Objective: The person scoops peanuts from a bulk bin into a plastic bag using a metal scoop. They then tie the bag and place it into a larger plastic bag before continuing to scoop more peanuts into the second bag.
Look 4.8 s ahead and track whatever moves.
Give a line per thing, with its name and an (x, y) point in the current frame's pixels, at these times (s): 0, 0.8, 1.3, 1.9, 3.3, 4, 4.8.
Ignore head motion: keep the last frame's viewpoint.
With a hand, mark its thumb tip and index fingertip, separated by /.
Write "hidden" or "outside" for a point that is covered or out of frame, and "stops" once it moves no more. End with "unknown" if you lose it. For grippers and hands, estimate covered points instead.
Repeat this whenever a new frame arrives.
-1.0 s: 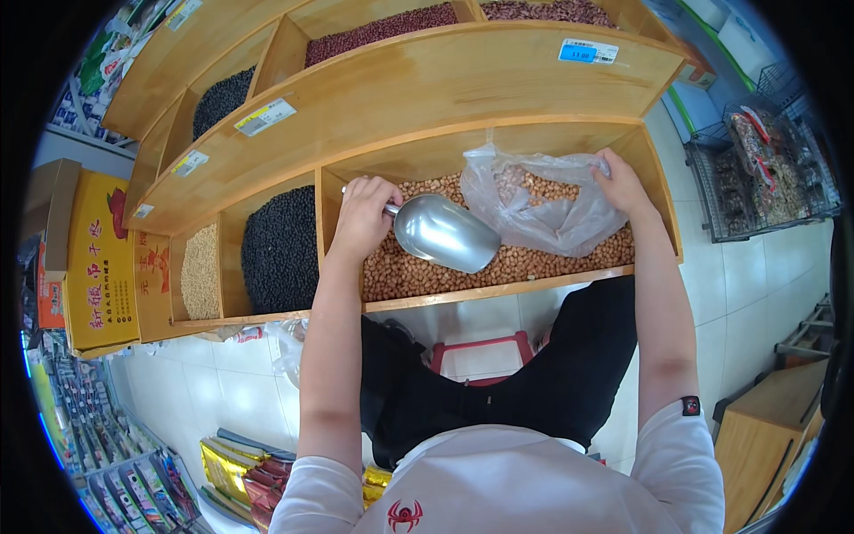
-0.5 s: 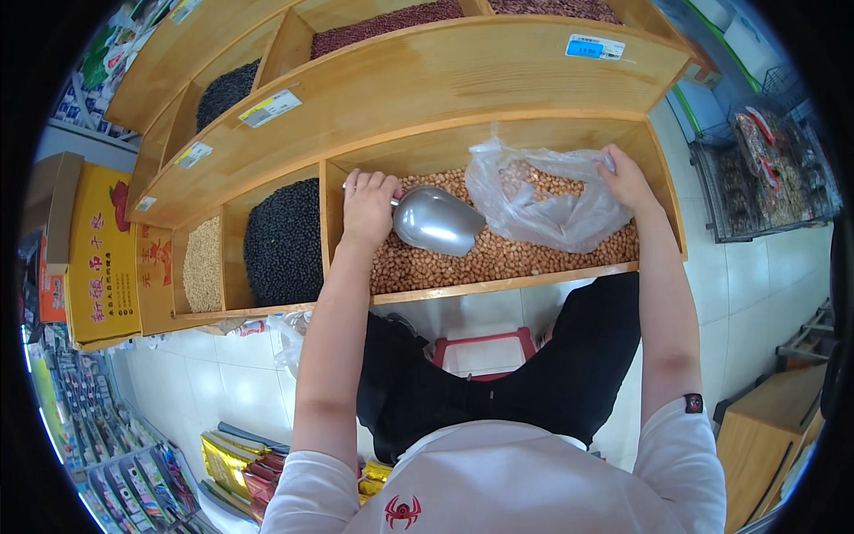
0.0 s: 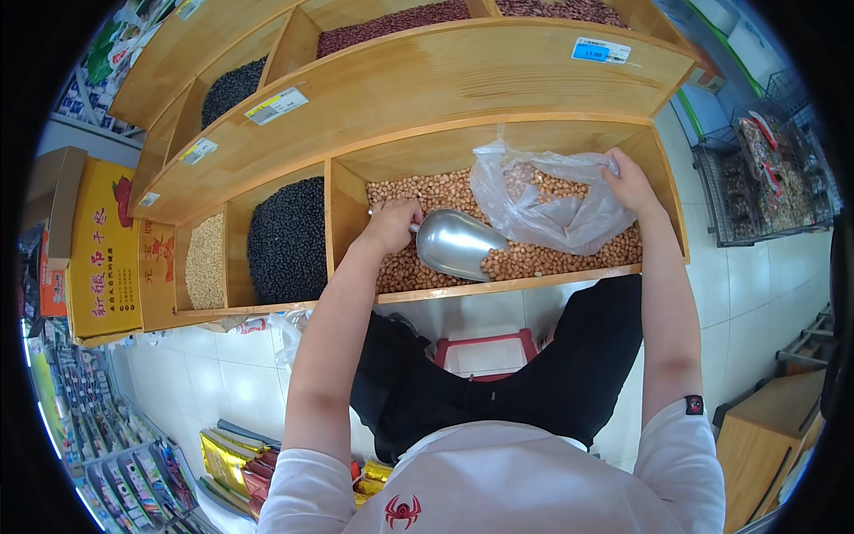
metal scoop: (458, 244) (485, 209) (487, 183) (480, 171) (466, 245) (484, 212) (486, 176)
left hand: (404, 232)/(415, 222) (426, 217)/(430, 202) (430, 189)/(441, 170) (412, 182)/(419, 165) (412, 233)/(423, 224) (424, 212)/(431, 197) (421, 185)/(437, 166)

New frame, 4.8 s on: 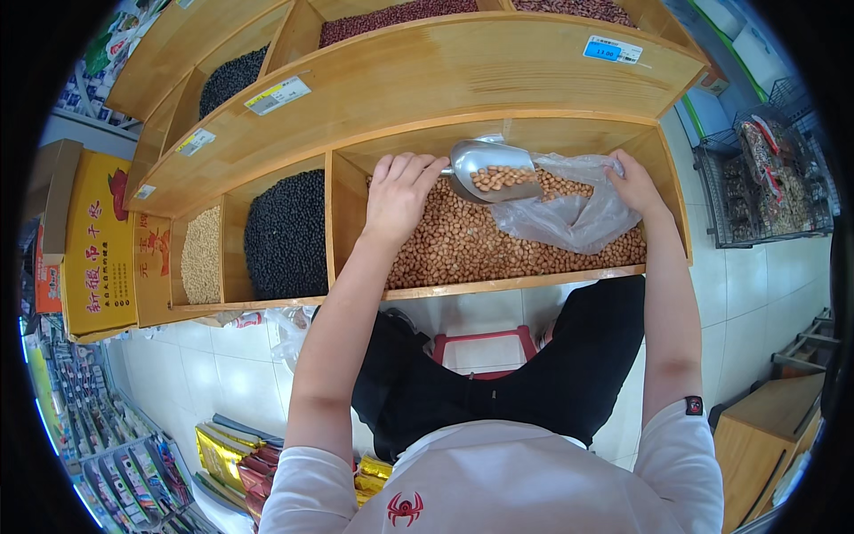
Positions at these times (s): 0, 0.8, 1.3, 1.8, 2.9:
metal scoop: (491, 172) (464, 176) (424, 190) (434, 219) (479, 229)
left hand: (425, 180)/(442, 160) (390, 170)/(405, 156) (377, 170)/(378, 168) (397, 179)/(399, 181) (421, 225)/(432, 213)

